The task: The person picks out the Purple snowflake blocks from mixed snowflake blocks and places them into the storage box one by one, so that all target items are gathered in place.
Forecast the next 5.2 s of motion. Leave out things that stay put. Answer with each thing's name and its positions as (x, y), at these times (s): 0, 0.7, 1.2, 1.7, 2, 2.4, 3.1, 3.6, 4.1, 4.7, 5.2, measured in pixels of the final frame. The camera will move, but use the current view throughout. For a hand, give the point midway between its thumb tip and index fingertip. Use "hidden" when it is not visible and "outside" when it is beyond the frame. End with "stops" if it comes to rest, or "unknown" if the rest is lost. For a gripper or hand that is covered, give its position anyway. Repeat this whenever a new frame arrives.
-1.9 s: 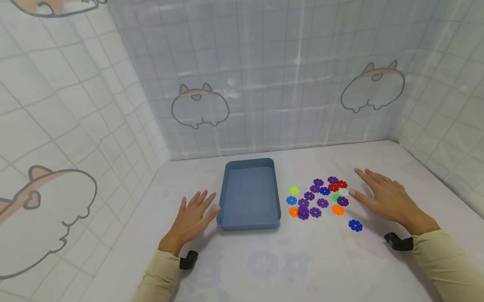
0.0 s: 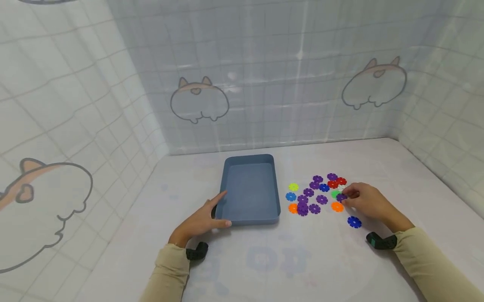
purple snowflake block: (342, 197) (344, 198) (342, 195) (333, 186) (319, 182) (303, 179) (282, 178) (266, 180) (254, 192) (250, 195) (246, 198)
right hand: (338, 200) (341, 197) (339, 195) (329, 186) (316, 181) (299, 178) (276, 179) (260, 181) (248, 192) (244, 195) (239, 199)

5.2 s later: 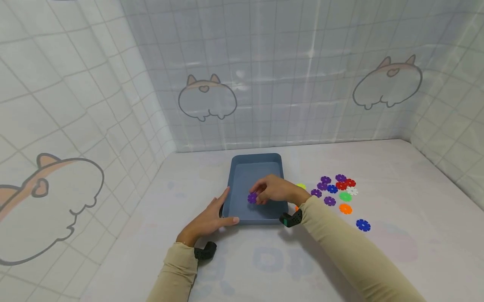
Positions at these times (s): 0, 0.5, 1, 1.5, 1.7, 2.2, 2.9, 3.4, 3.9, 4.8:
purple snowflake block: (253, 198) (248, 202) (246, 203) stops
right hand: (246, 199) (242, 202) (241, 203) (240, 205) (239, 205) (240, 204) (251, 186) (290, 186) (306, 198) (303, 207)

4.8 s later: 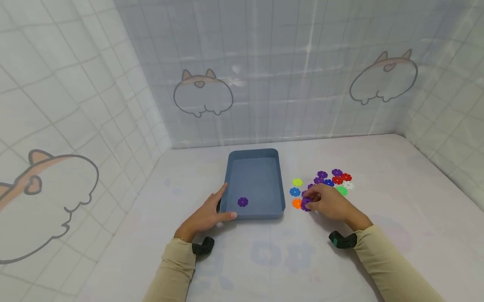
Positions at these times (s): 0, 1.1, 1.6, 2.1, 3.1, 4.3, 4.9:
purple snowflake block: (306, 202) (306, 197) (307, 195) (307, 193) (300, 186) (271, 176) (257, 176)
right hand: (299, 203) (303, 198) (304, 194) (305, 190) (294, 185) (266, 175) (250, 177)

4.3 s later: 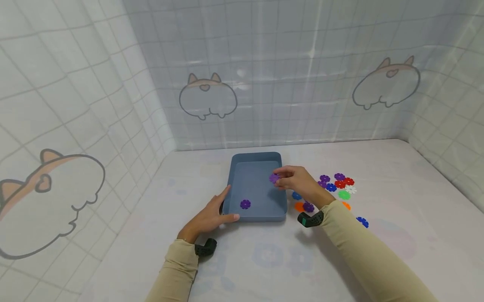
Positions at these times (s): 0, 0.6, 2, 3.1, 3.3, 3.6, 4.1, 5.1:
purple snowflake block: (275, 179) (260, 178) (251, 188) (249, 192) stops
right hand: (269, 177) (254, 179) (245, 188) stops

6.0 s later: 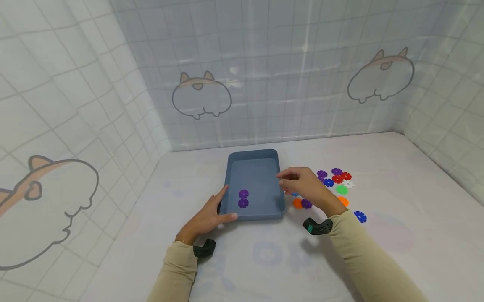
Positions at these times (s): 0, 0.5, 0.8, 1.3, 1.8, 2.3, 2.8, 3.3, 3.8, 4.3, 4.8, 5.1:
purple snowflake block: (324, 204) (324, 204) (324, 204) (324, 204) (323, 204) (323, 203) (323, 204) (321, 199) (322, 195) (312, 194) (307, 189) (301, 185)
right hand: (272, 181) (297, 188) (311, 191) (318, 196) (317, 205) (317, 206) (318, 205) (316, 198) (317, 193) (308, 192) (301, 187) (295, 185)

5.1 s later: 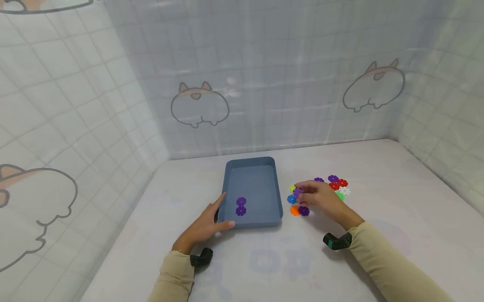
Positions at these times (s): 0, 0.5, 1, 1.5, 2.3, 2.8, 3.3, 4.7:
purple snowflake block: (298, 193) (289, 189) (284, 187) (276, 183) (261, 181) (254, 182) (250, 183) (243, 191)
right hand: (292, 193) (283, 189) (278, 188) (270, 184) (255, 180) (248, 181) (244, 183) (237, 191)

